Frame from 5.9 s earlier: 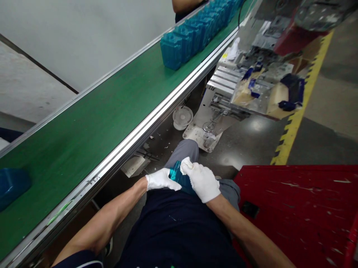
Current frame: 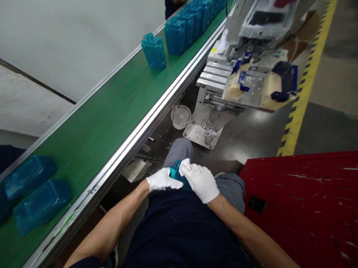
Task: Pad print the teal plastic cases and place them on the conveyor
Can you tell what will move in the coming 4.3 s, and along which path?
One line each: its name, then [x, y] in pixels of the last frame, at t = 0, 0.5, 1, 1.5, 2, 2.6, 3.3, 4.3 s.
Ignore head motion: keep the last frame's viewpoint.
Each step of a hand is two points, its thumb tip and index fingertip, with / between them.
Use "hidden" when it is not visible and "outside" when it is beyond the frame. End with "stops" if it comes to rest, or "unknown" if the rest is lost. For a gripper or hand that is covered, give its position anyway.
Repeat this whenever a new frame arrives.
white wiping cloth: [185, 167] [185, 168] [187, 167] [195, 160] [187, 166] [189, 162] [195, 157] [191, 163]
right hand: [187, 172]/[184, 165] [187, 173]/[185, 169] [189, 171]/[186, 167] [194, 164]/[193, 162] [189, 169]/[186, 164] [189, 169]/[187, 165] [194, 164]/[191, 163] [192, 168]/[189, 167]

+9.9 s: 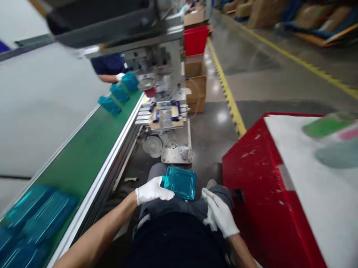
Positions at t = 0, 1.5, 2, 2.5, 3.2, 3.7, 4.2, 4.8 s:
teal plastic case: [180, 182] [153, 203] stops
left hand: [178, 197]/[172, 193] [143, 212]/[141, 210] [146, 216]/[146, 209] [146, 215]/[147, 208] [147, 214]/[145, 211] [147, 214]/[145, 211] [147, 214]/[148, 208] [147, 214]/[144, 210]

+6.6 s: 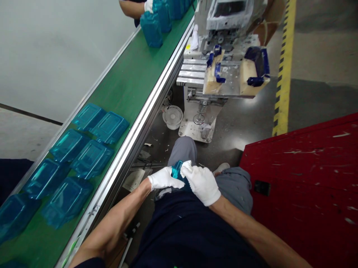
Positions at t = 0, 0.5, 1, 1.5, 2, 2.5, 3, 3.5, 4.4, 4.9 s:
white wiping cloth: [186, 167] [186, 166] [187, 165] [187, 166] [186, 167] [186, 168] [186, 165] [189, 160] [187, 159] [191, 162]
right hand: [187, 172]/[184, 168] [188, 169]/[186, 165] [188, 170]/[186, 168] [187, 170]/[186, 167] [187, 172]/[185, 168] [186, 173]/[185, 170] [187, 170]/[186, 168] [190, 164]/[188, 162] [189, 166]/[188, 165] [190, 165]/[189, 166]

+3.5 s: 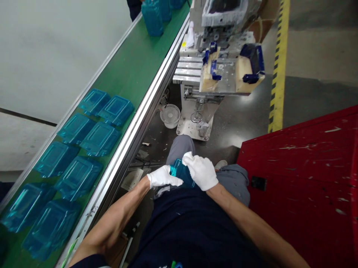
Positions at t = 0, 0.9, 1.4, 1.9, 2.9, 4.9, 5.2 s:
teal plastic case: [183, 173] [184, 172] [186, 173] [188, 173] [179, 154] outside outside
left hand: [185, 186]/[179, 182] [184, 186]/[180, 181] [185, 185]/[182, 180] [186, 184]/[181, 180] [177, 163]/[172, 161] outside [143, 9]/[138, 4]

